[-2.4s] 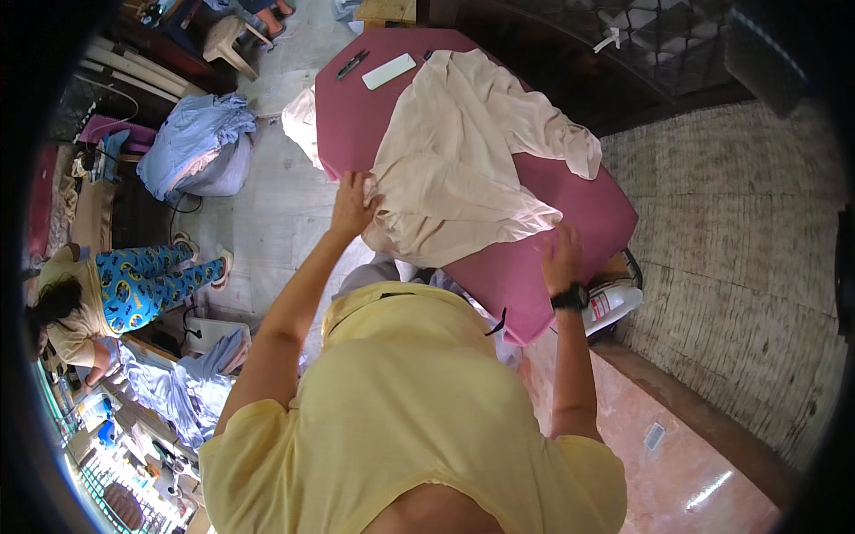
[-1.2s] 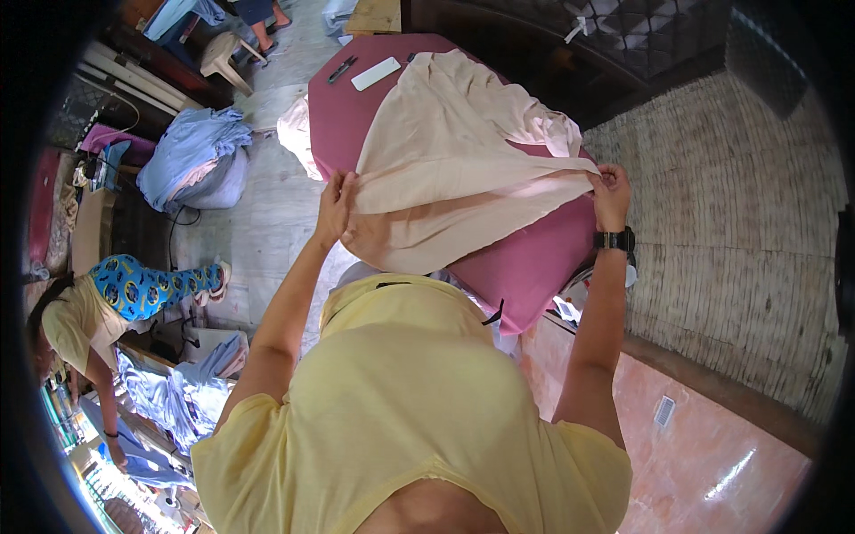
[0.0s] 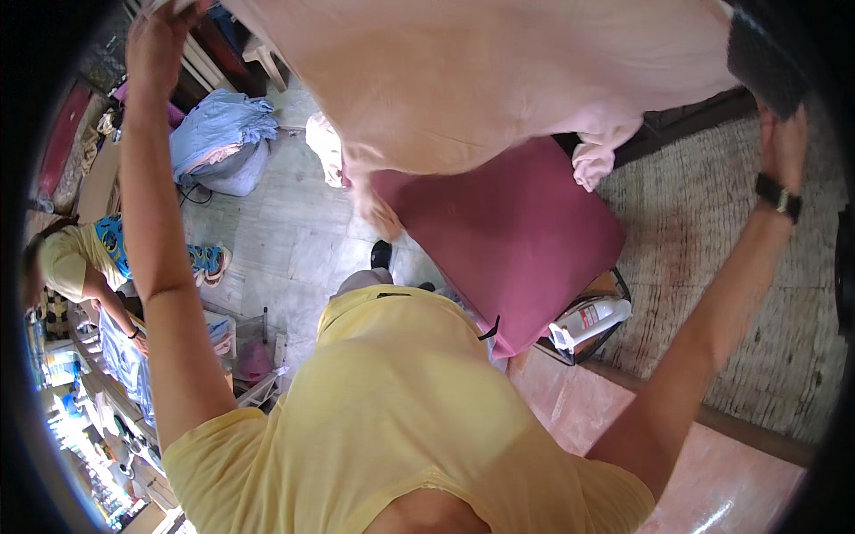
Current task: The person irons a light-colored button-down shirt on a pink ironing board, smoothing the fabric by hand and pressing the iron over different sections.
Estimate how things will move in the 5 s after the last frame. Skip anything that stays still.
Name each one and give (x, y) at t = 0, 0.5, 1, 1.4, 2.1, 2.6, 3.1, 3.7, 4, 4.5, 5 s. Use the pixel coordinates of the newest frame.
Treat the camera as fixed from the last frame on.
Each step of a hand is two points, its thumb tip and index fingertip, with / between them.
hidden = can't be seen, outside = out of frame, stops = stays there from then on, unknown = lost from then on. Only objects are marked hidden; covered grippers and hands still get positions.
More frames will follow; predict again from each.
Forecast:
pale pink buttoned shirt: (468, 73) (381, 18) outside (499, 156) (517, 209) (505, 205) (465, 156) (425, 119) (425, 102) (474, 154) (462, 124)

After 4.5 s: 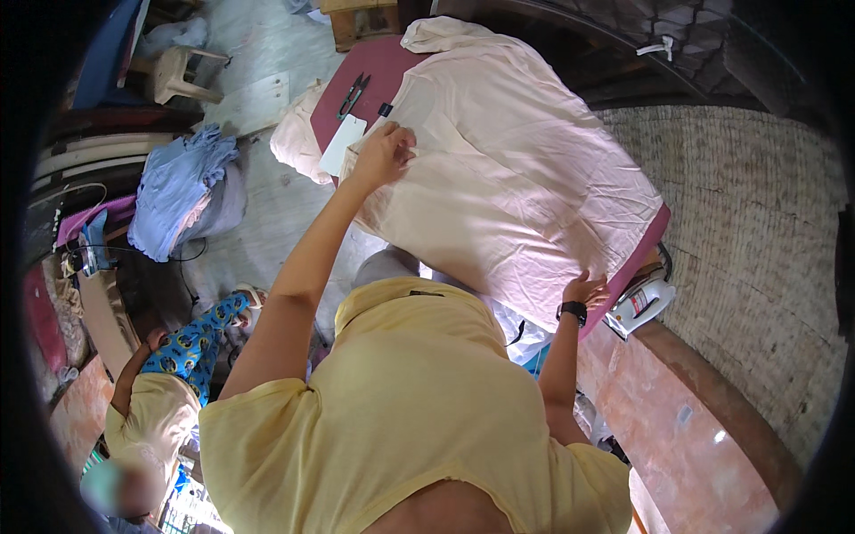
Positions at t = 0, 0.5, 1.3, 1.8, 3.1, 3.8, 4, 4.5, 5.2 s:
pale pink buttoned shirt: (501, 167) (497, 177) (493, 177) (476, 173) (476, 173) (476, 173) (476, 173) (476, 173) (526, 187)
black thread snips: (354, 95) (354, 95) (354, 95) (354, 95) (354, 95) (354, 95) (355, 95) (478, 183) (494, 177)
left hand: (409, 154)/(411, 142) (395, 137)/(398, 122) (406, 139)/(404, 128) (408, 139)/(401, 130) (380, 144)/(375, 136) (343, 129)/(337, 123) (349, 105)/(340, 98) (442, 189)/(443, 176) (456, 165)/(467, 155)
right hand: (587, 272)/(605, 277) (540, 204)/(549, 196) (416, 141)/(425, 127) (422, 137)/(436, 123) outside outside (433, 84)/(449, 52) (470, 167)/(453, 176) (481, 173)/(491, 163)

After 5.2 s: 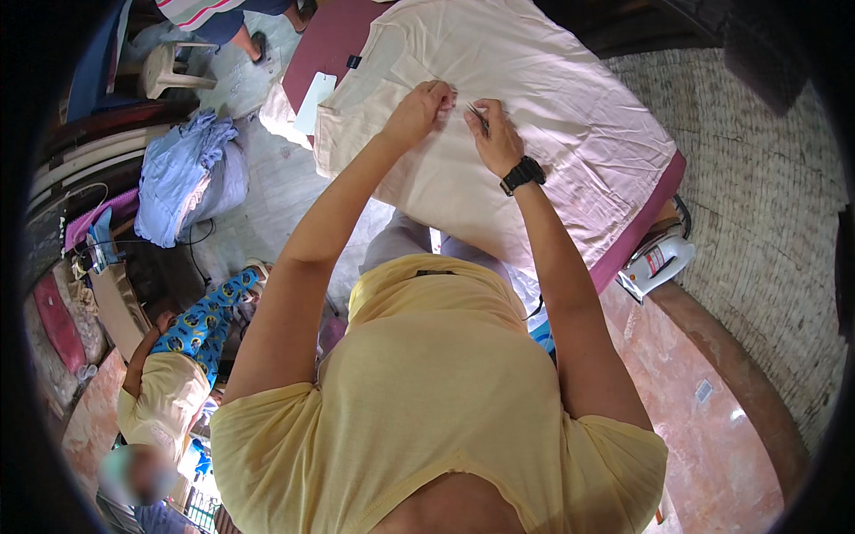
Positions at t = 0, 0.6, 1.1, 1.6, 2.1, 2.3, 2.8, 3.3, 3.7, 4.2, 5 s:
pale pink buttoned shirt: (514, 127) (522, 129) (523, 127) (518, 131) (515, 128) (515, 127) (514, 126) (511, 135) (502, 124) (502, 123) (473, 117)
black thread snips: (481, 120) (464, 113) (478, 113) (466, 109) (453, 104) (452, 104) (450, 105) (441, 84) (445, 91) (434, 93) (428, 82)
left hand: (439, 110)/(449, 99) (441, 106)/(450, 98) (401, 120)/(407, 108) (429, 100)/(438, 94) (433, 91)/(432, 89) (435, 91)/(431, 83) (429, 94)/(420, 85) (414, 98)/(425, 86) (410, 89)/(414, 83) (409, 92)/(417, 84) (388, 88)/(379, 74)
right hand: (467, 117)/(478, 107) (462, 117)/(465, 112) (466, 116)/(476, 109) (453, 116)/(465, 103) (450, 108)/(456, 102) (450, 107)/(453, 101) (450, 108)/(454, 102) (435, 88)/(443, 76) (437, 92)/(449, 83) (435, 97)/(440, 92) (422, 89)/(435, 71)

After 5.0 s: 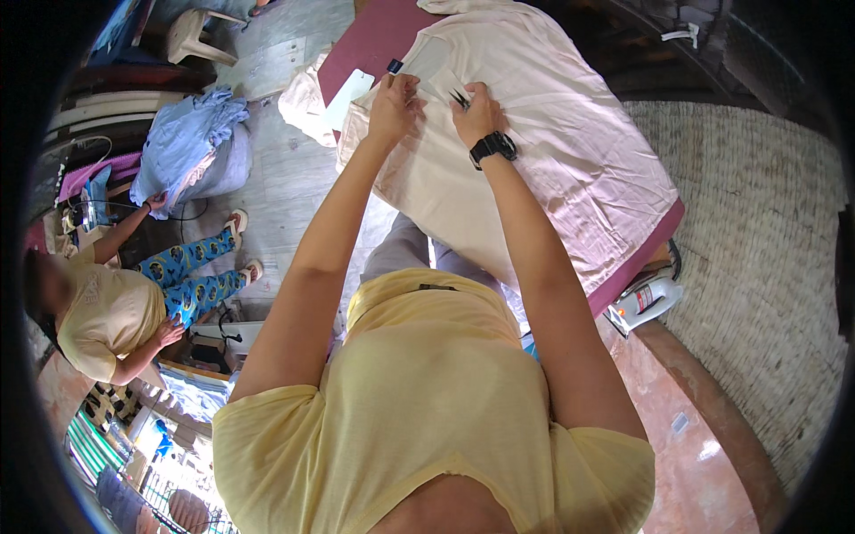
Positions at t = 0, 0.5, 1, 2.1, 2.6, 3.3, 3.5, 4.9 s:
pale pink buttoned shirt: (521, 154) (521, 154) (521, 154) (527, 150) (538, 162) (553, 165) (555, 159) (522, 143)
black thread snips: (461, 100) (467, 105) (455, 58) (380, 29) stops
left hand: (420, 98)/(414, 83) (356, 59)/(354, 54) (360, 56)/(357, 51) (435, 31)/(421, 24) (419, 15)/(414, 4) (617, 232)/(631, 240) (619, 232)/(626, 238) (587, 262)/(609, 254)
right hand: (452, 105)/(468, 90) (452, 108)/(471, 93) (446, 61)/(451, 53) (637, 189)/(647, 194) (651, 207)/(658, 211) (610, 255)/(614, 259) (606, 253)/(610, 257) (664, 284)/(651, 293)

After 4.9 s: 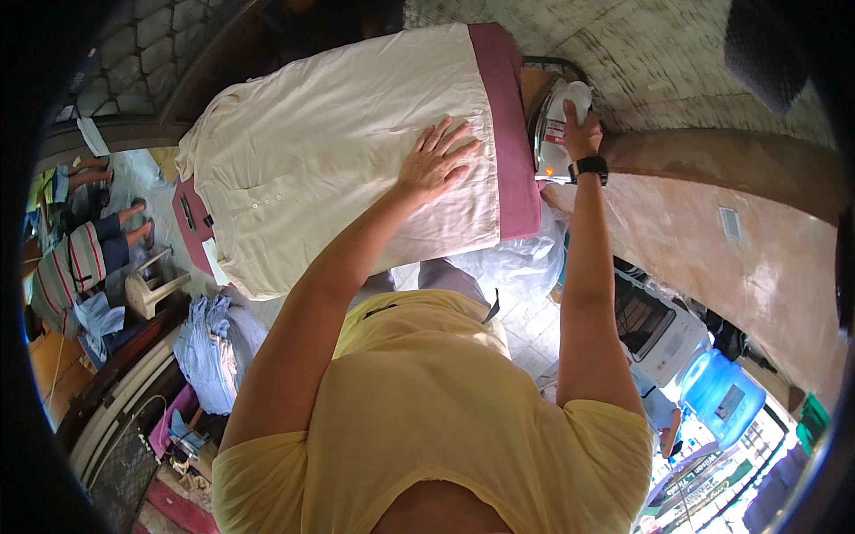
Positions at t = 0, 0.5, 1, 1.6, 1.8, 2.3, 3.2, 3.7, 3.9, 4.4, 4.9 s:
white electric iron: (562, 129) (493, 180) (484, 146) (477, 147) (480, 147) (466, 168) (460, 146) (463, 142) (445, 144) (383, 153) (450, 143)
left hand: (469, 169)/(479, 141) (459, 126)/(451, 100) (433, 158)/(443, 135) (423, 161)/(434, 135) (423, 162)/(433, 134) (424, 161)/(425, 125) (244, 211)/(234, 211) (232, 192)/(226, 200) stops
right hand: (568, 100)/(578, 119) (495, 151)/(519, 163) (488, 119)/(512, 126) (475, 121)/(507, 129) (474, 121)/(502, 132) (465, 153)/(492, 151) (463, 146)/(486, 132) (470, 139)/(488, 126) (453, 146)/(473, 131) (390, 153)/(411, 131) (461, 144)/(480, 130)

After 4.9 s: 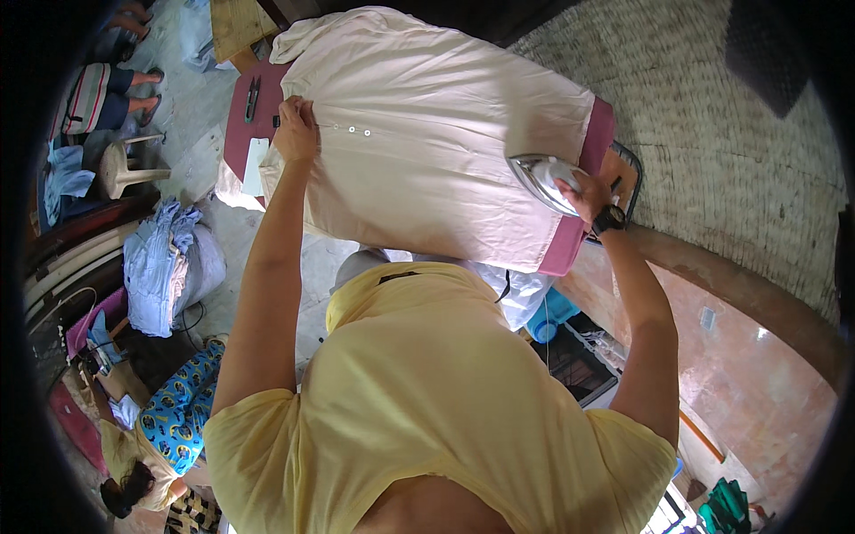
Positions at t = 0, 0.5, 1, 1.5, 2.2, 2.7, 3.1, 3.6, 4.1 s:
pale pink buttoned shirt: (427, 138) (426, 138) (425, 138) (425, 140) (433, 139) (425, 135) (424, 126) (414, 122) (437, 122)
white electric iron: (552, 182) (511, 173) (501, 163) (489, 165) (534, 170) (502, 161) (443, 158) (416, 147) (427, 146)
right hand: (553, 186)/(566, 182) (510, 179)/(534, 176) (500, 167)/(522, 165) (489, 163)/(510, 158) (528, 167)/(544, 163) (500, 168)/(524, 164) (440, 155)/(466, 149) (408, 149)/(437, 140) (411, 143)/(438, 138)

